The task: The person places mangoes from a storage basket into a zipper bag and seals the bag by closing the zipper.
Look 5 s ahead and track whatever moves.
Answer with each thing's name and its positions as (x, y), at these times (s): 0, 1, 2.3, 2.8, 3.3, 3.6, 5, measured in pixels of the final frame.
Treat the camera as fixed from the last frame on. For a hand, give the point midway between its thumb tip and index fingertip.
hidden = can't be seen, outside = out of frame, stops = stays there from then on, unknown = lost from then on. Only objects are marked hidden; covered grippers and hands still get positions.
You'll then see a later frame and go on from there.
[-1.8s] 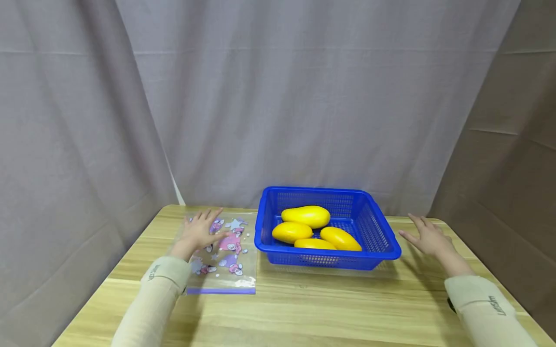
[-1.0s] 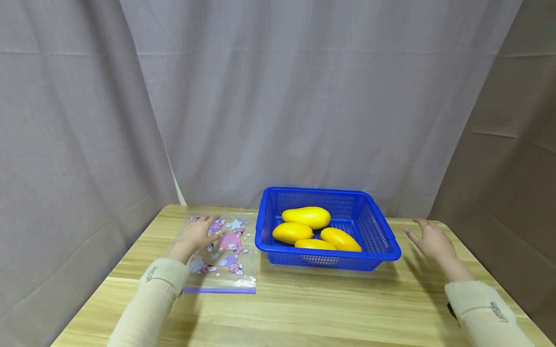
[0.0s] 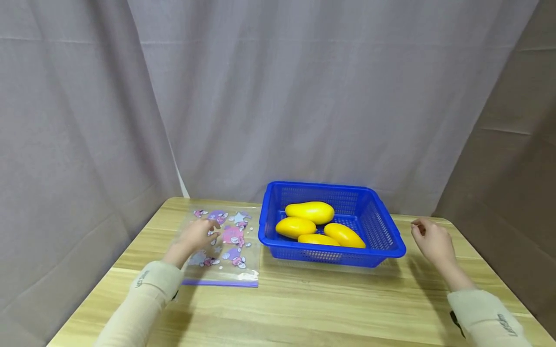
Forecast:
left hand: (230, 231) (231, 241) (198, 249) (197, 254) (194, 257) (192, 261) unknown
right hand: (421, 224) (406, 221) (361, 231) (325, 247) (299, 253) (290, 258) (268, 268)

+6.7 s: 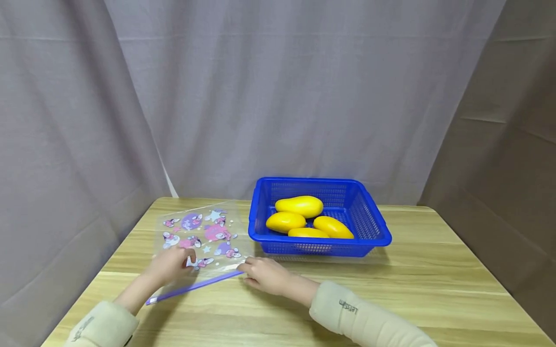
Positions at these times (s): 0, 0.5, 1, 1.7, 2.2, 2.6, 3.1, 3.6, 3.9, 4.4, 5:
clear zipper bag with cartoon print and purple zip: (197, 246) (197, 245) (197, 246) (198, 245) (199, 244) (199, 245) (197, 243) (191, 238) (193, 236) stops
left hand: (203, 265) (203, 280) (204, 284) (194, 275) (195, 275) (197, 268) (192, 259) (189, 253) (188, 252) (187, 248) (186, 238)
right hand: (251, 273) (248, 273) (256, 275) (256, 271) (229, 278) (228, 270) (242, 259) (240, 243) (239, 239) (240, 239) (233, 244)

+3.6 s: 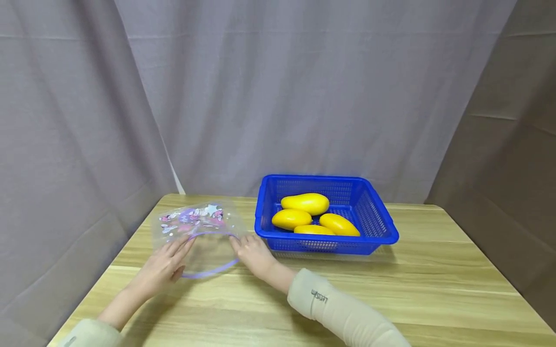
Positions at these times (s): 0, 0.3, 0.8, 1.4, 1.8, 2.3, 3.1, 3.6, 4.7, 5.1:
left hand: (197, 250) (197, 248) (195, 245) (194, 235) (187, 232) (178, 230) (180, 225) (182, 226) stops
right hand: (247, 240) (245, 237) (246, 236) (240, 241) (240, 238) (241, 238) (246, 245) (261, 251) (299, 237) (313, 230)

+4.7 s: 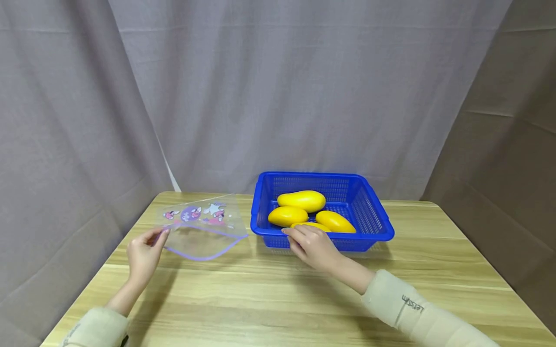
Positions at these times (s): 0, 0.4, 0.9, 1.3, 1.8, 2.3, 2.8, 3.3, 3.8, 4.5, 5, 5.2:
right hand: (295, 235) (309, 228) (322, 220) (331, 218) (341, 214) (342, 214) (343, 217) (347, 218) (348, 221) (348, 222) unknown

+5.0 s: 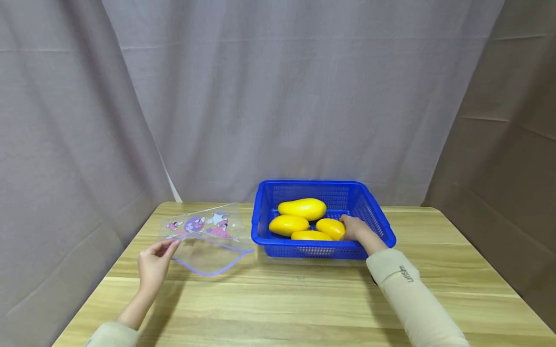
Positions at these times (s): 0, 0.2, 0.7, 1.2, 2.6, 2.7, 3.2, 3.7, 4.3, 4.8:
yellow mango: (334, 230) (334, 230) (335, 227) (335, 226) (334, 222) (334, 221) (330, 217) (324, 215) (313, 216) (304, 215)

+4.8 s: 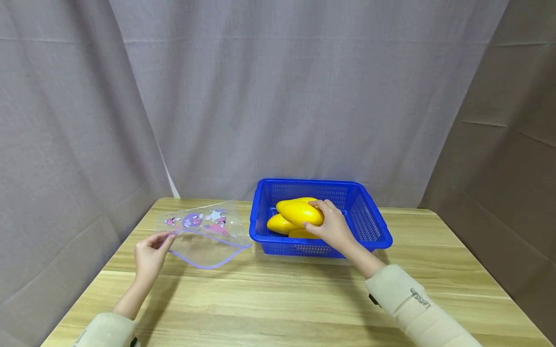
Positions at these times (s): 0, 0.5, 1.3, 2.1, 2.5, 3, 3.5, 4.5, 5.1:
yellow mango: (302, 214) (296, 216) (276, 224) (260, 236) (254, 243) (247, 252) (242, 260) (238, 264) (238, 264)
left hand: (184, 234) (184, 234) (185, 233) (184, 233) (185, 232) (187, 234) (187, 234) (192, 236) (200, 238)
right hand: (315, 213) (309, 215) (292, 224) (275, 236) (269, 242) (263, 250) (258, 259) (251, 261) (247, 260)

